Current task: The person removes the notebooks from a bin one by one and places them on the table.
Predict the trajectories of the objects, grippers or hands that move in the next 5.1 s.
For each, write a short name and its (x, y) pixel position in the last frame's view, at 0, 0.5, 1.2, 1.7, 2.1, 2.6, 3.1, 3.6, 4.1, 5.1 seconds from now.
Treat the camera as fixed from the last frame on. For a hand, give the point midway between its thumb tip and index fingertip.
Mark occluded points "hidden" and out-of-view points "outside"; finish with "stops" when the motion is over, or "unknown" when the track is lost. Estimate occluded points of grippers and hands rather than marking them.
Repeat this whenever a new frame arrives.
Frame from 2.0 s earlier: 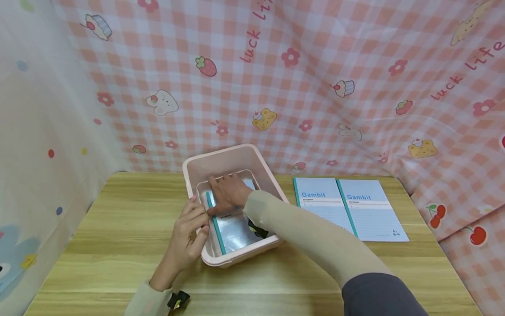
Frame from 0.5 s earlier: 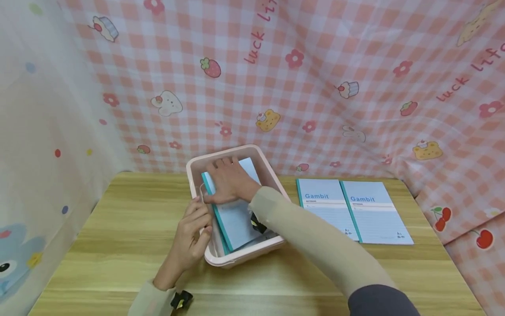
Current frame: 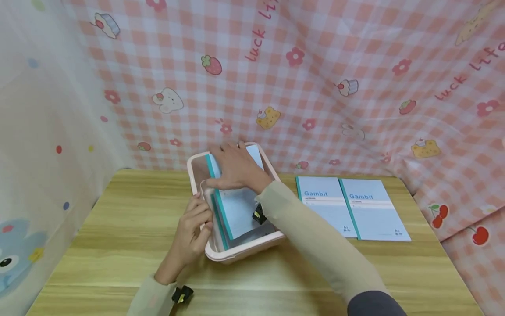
light blue Gambit notebook: (239, 192) (242, 182) (254, 177) (277, 184) (311, 194) (339, 211) (368, 233) (390, 258) (399, 274) (402, 288)
right hand: (208, 165) (211, 158) (219, 146) (241, 150) (274, 161) (303, 178) (328, 197) (349, 217) (356, 235) (355, 248)

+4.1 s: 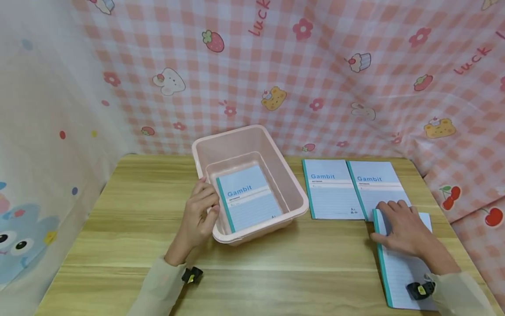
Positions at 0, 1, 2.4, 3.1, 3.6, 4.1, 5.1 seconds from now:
light blue Gambit notebook: (408, 258) (412, 271) (419, 248) stops
right hand: (364, 219) (362, 232) (324, 171) (272, 151) (241, 154) (228, 155) (219, 182)

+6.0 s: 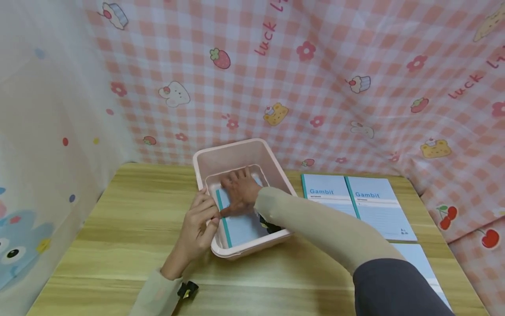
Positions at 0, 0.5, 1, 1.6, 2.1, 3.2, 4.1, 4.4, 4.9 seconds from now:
light blue Gambit notebook: (245, 215) (244, 214) (243, 212) (244, 209) (243, 203) (242, 186) (277, 170) (303, 165) (351, 187)
right hand: (221, 197) (222, 195) (220, 194) (218, 191) (219, 189) (214, 162) (233, 126) (257, 119) (310, 145)

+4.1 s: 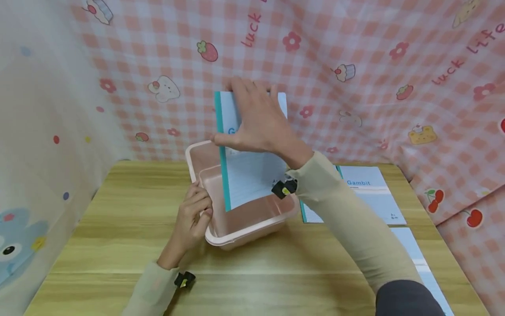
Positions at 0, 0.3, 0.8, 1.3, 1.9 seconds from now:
light blue Gambit notebook: (254, 150) (277, 143) (331, 167) (346, 210) (339, 257)
right hand: (221, 118) (244, 110) (298, 135) (314, 176) (305, 221)

